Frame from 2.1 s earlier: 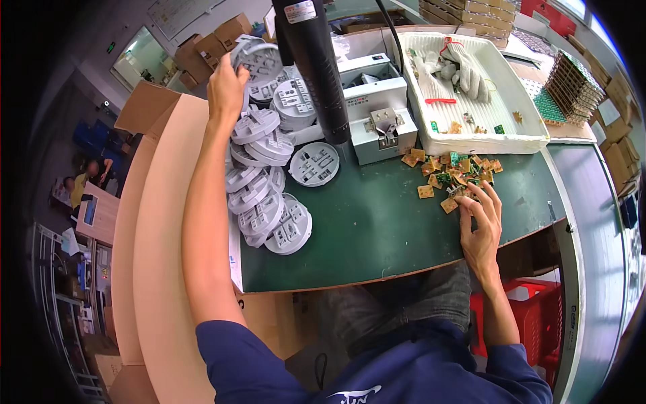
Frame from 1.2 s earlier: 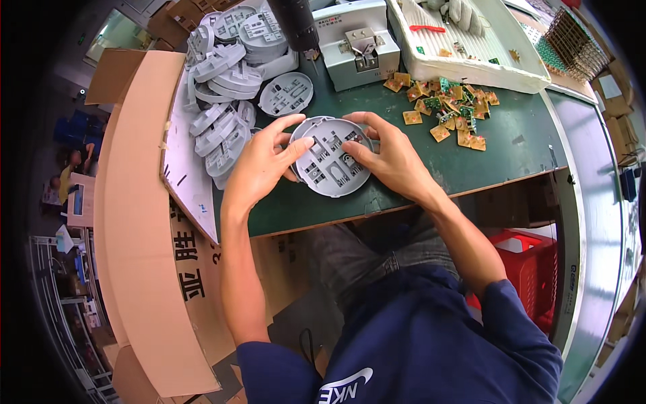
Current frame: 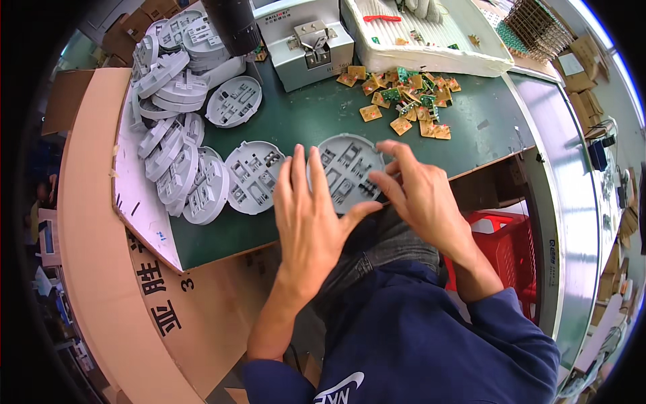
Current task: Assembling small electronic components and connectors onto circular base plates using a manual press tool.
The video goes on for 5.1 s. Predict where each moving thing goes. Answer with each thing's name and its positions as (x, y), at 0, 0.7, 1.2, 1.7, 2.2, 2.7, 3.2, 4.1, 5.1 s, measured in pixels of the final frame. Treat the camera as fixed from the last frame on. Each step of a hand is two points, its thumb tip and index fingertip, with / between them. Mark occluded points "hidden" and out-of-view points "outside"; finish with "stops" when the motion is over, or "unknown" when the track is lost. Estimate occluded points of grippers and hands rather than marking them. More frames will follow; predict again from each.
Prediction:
grey round base plate: (346, 173) (330, 158) stops
small green circuit board: (370, 113) (365, 108) (358, 143) (373, 146) (371, 158) (369, 162) (345, 136) (322, 134) (321, 136)
left hand: (375, 204)/(312, 150) (333, 154)/(312, 120) (346, 147)/(353, 144) (357, 157)/(354, 142) (356, 169)/(356, 156) (351, 172)/(350, 158) (349, 191)/(307, 134) (356, 189)/(305, 137) (358, 189)/(308, 143)
right hand: (378, 180)/(381, 143) (368, 123)/(362, 101) (366, 160)/(357, 124) (375, 161)/(370, 134) (372, 174)/(365, 145) (369, 182)/(360, 151) (356, 148)/(350, 119) (331, 140)/(325, 120) (341, 136)/(334, 131)

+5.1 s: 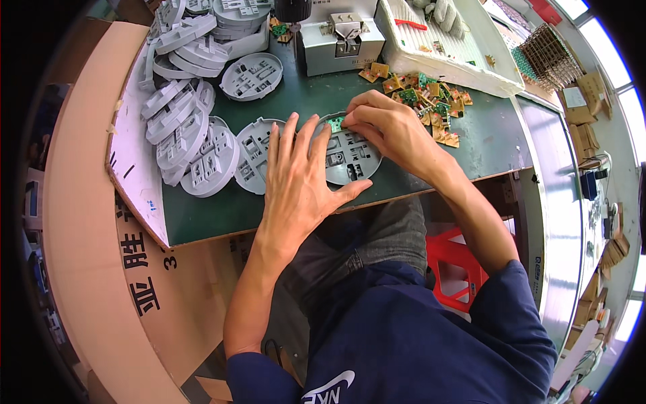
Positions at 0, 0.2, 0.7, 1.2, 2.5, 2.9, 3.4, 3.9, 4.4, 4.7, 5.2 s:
grey round base plate: (347, 148) (346, 149) (347, 148) (347, 148) (361, 146) (362, 147) (363, 148) (363, 146) (360, 145) (360, 145) (526, 115)
grey round base plate: (258, 156) (258, 156) (258, 156) (258, 156) (258, 156) (258, 156) (258, 156) (258, 156) (280, 155) (286, 170) (302, 165)
black electric screwdriver: (293, 10) (293, 10) (293, 10) (293, 10) (385, 18) (391, 40) (378, 45) (363, 35) (318, 6) (276, 8) (276, 8)
small green circuit board: (336, 125) (336, 126) (338, 125) (338, 124) (354, 122) (355, 122) (355, 123) (356, 122) (354, 122) (354, 122) hidden
right hand: (355, 129)/(349, 122) (359, 136)/(349, 125) (371, 138)/(353, 124) (347, 65)/(345, 26) outside (361, 10)/outside (340, 30)/(352, 34) (329, 26)/(338, 23) outside (349, 162)/(343, 97) (542, 127)/(539, 118)

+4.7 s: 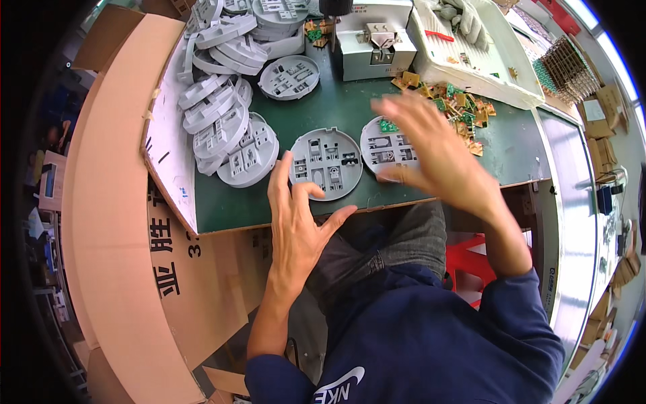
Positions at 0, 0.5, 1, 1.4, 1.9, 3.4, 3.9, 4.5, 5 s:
grey round base plate: (392, 147) (549, 127) (566, 188) (569, 242) stops
grey round base plate: (325, 165) (334, 162) (356, 151) (367, 139) stops
small green circuit board: hidden (474, 147) (474, 147) (479, 146) (442, 149) (419, 149) (356, 109) (345, 119) (352, 119)
left hand: (349, 204)/(318, 190) (352, 188)/(325, 145) (372, 178)/(332, 117) (379, 162)/(346, 104) (429, 154)/(431, 144) (375, 161)/(358, 127) (383, 163)/(333, 107) (375, 171)/(334, 114) (384, 171)/(339, 120)
right hand: (384, 161)/(381, 100) (563, 139)/(561, 131) (571, 169)/(576, 162) (473, 152)/(480, 129) (434, 165)/(444, 125) (423, 159)/(406, 139) (365, 115)/(357, 96) (365, 127)/(354, 112) outside

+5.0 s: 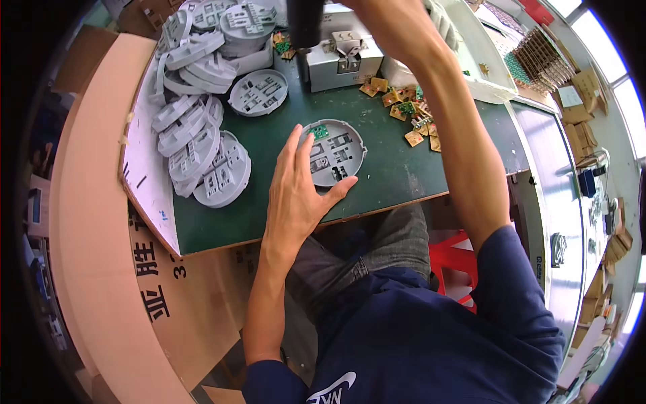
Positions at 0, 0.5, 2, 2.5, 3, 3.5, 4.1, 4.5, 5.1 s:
grey round base plate: (331, 153) (331, 155) (332, 154) (333, 153) (330, 154) (331, 154) (553, 180) (549, 236) (549, 236)
grey round base plate: (194, 50) (194, 50) (194, 50) (194, 50) (194, 50) (202, 47) (165, 35) (192, 127) (329, 156)
black electric screwdriver: (306, 22) (363, 11) (320, 65) (312, 54) (339, 7) (285, 31) stops
left hand: (354, 180)/(307, 134) (352, 182)/(308, 136) (353, 182)/(311, 134) (354, 180)/(308, 136) (229, 56)/(200, 39) (209, 51)/(207, 35) (144, 39)/(138, 33) (173, 121)/(167, 118) (307, 155)/(303, 141)
right hand: outside outside (277, 47)/(294, 44) (274, 45)/(291, 47) (311, 43)/(316, 14) (344, 185)/(332, 157) (566, 184)/(561, 183) (488, 142)/(489, 131) (459, 128)/(458, 123)

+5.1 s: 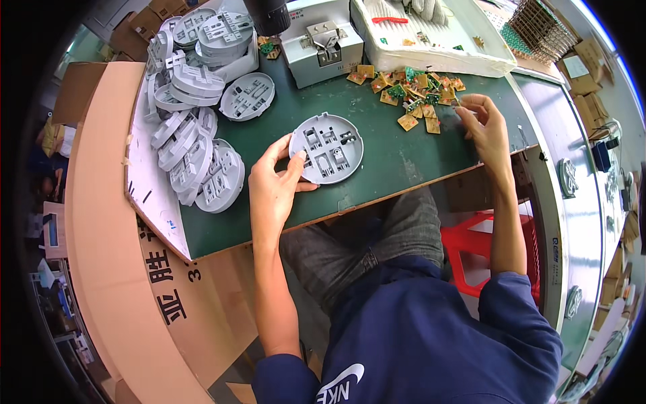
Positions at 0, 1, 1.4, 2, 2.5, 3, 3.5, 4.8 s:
grey round base plate: (326, 148) (352, 155) (352, 155) (352, 155) (355, 155) (353, 154) (352, 153) (347, 152)
black electric screwdriver: (268, 16) (268, 16) (268, 16) (268, 16) (268, 16) (268, 16) (268, 16) (346, 24)
small green circuit board: (455, 100) (365, 134) (360, 143) (357, 142) (338, 131) (337, 133) (337, 134) (333, 129)
left hand: (301, 150)/(298, 137) (356, 147)/(353, 133) (354, 153)/(350, 140) (347, 156)/(340, 138) (381, 181)/(323, 130) (381, 180)/(334, 137) stops
right hand: (459, 107)/(459, 101) (369, 149)/(356, 120) (367, 155)/(351, 128) (366, 151)/(353, 123) (354, 136)/(345, 116) (365, 140)/(352, 123) (362, 119)/(347, 89) outside

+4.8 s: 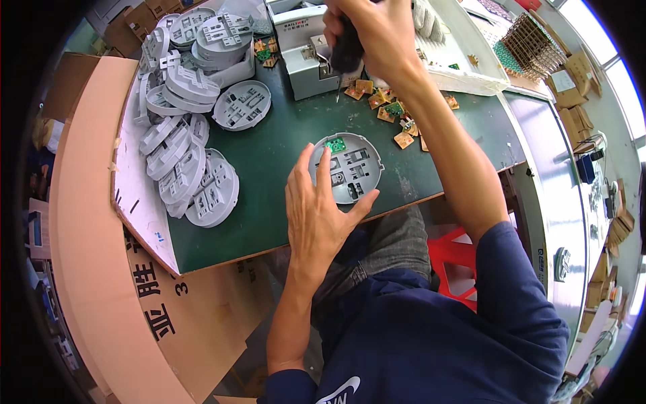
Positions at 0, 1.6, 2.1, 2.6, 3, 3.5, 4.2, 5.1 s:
grey round base plate: (345, 168) (346, 169) (347, 175) (344, 169) (503, 127) (548, 177) (574, 203) (574, 203)
grey round base plate: (224, 33) (224, 33) (224, 33) (190, 24) (205, 105) (340, 169) (327, 163) (336, 140)
black electric screwdriver: (351, 35) (335, 50) outside outside stops
small green circuit board: hidden hidden hidden hidden hidden (434, 143) (432, 141) (382, 161)
left hand: (373, 191)/(327, 150) (379, 191)/(326, 149) (249, 50)/(220, 4) (219, 28)/(174, 10) (173, 106)/(179, 78) (342, 208)/(308, 170) (361, 197)/(299, 154) (365, 159)/(381, 157)
right hand: outside (287, 47)/(304, 42) (277, 0)/outside (338, 207)/(325, 162) (510, 125)/(513, 112) (554, 168)/(564, 167) (419, 143)/(429, 129) (373, 183)/(370, 144)

